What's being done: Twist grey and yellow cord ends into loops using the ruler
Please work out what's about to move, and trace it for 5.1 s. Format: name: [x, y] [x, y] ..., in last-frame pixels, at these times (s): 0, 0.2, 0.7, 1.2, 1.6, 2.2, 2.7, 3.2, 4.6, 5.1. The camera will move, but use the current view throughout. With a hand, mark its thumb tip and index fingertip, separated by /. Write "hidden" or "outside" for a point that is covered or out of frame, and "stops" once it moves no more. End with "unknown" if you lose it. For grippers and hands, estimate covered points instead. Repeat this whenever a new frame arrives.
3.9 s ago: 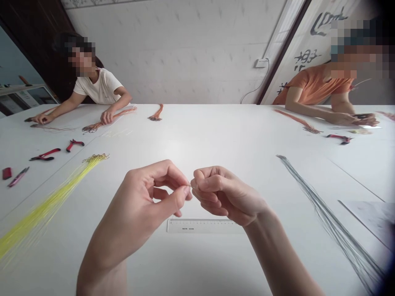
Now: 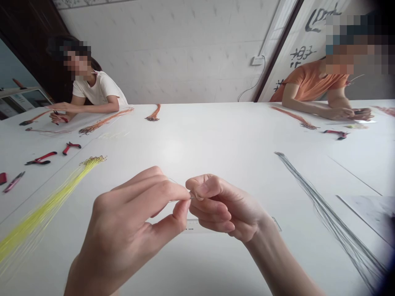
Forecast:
left hand: [178, 191]/[187, 207] [179, 193]/[188, 207] [179, 192]/[189, 207] [177, 192]/[187, 206] [177, 189]/[188, 203] [177, 190]/[189, 203] [176, 187]/[188, 199] [175, 190]/[187, 202] [175, 189]/[184, 202] [175, 187]/[183, 200]

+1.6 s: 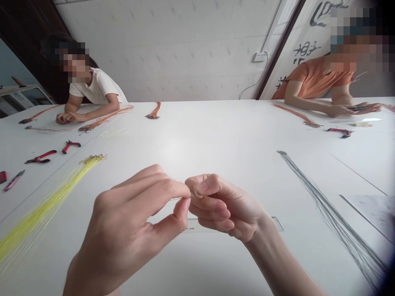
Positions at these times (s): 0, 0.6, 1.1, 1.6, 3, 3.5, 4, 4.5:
single grey cord: [188, 196] [183, 196] [183, 195] [182, 195] [182, 196] [182, 195] [181, 190] [183, 175]
left hand: [177, 191]/[189, 205] [177, 191]/[190, 205] [176, 188]/[189, 201] [175, 191]/[187, 204] [175, 190]/[184, 204] [175, 188]/[183, 201] [173, 186]/[179, 195] [177, 177]/[180, 180]
right hand: [195, 191]/[216, 198] [194, 190]/[216, 198] [195, 188]/[217, 198] [194, 188]/[215, 196] [194, 190]/[215, 197] [193, 188]/[216, 197] [187, 184]/[208, 197] [184, 171]/[188, 181]

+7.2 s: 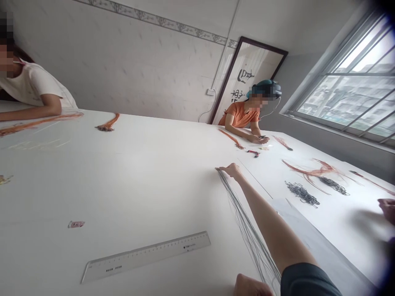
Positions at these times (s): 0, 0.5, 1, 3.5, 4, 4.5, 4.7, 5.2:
bundle of grey cords: hidden [243, 223] [245, 228] outside outside [260, 283] [250, 279] [175, 202]

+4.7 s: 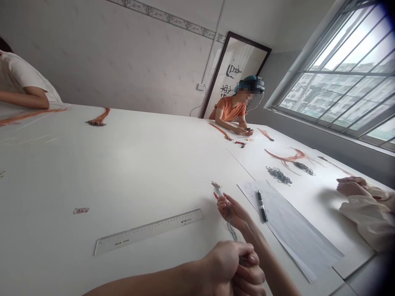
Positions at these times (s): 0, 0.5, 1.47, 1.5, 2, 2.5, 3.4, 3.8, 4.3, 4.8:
bundle of grey cords: [234, 235] [172, 186] [136, 150] [135, 148] [138, 162] [134, 163] [139, 160] [136, 160] [141, 160] [148, 160]
left hand: [254, 260]/[244, 260] [186, 191]/[171, 190] [110, 149]/[99, 155] [108, 148]/[99, 155] [110, 155]/[103, 155] [97, 152]/[96, 148] [130, 167]/[130, 159] [127, 165]/[127, 157] [104, 162]/[98, 156] [78, 168]/[75, 165]
right hand: [219, 194]/[217, 194] [219, 169]/[218, 172] [195, 147]/[192, 149] [195, 147]/[192, 149] [189, 148]/[187, 150] [190, 150]/[189, 152] [194, 153]/[194, 153] [190, 153]/[190, 152] [192, 154]/[192, 153] [193, 155]/[193, 153]

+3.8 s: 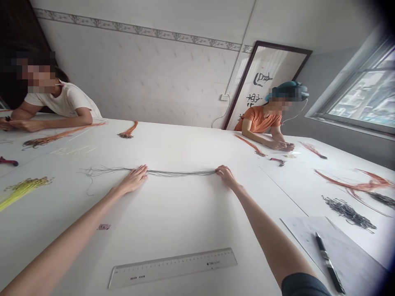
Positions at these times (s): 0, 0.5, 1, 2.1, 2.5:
bundle of grey cords: [158, 173] [162, 173] [169, 173] stops
left hand: [149, 178]/[150, 169] [129, 174]/[124, 167] [107, 178]/[105, 175] [54, 182]/[51, 179] [65, 182]/[63, 178]
right hand: [215, 170]/[215, 168] [217, 171]/[217, 169] [218, 171]/[219, 169] [227, 185]/[225, 177] [227, 184]/[225, 178]

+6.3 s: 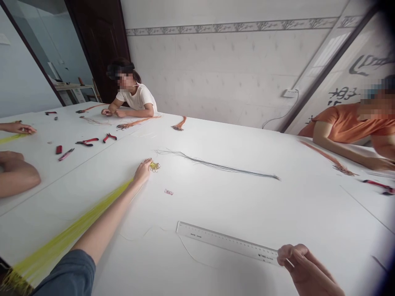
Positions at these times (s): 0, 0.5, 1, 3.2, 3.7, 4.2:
bundle of yellow cords: [83, 224] [80, 223] [87, 217] hidden [111, 216] [111, 216]
single yellow cord: [193, 258] [196, 224] [182, 219] [168, 223] [228, 210] [196, 205]
left hand: [156, 164]/[155, 160] [152, 168]/[151, 163] [148, 168]/[147, 163] unknown
right hand: [293, 251]/[294, 263] [175, 162]/[174, 165] [152, 155]/[154, 154] [291, 235]/[292, 252] [232, 214]/[236, 224] [228, 240]/[224, 229]

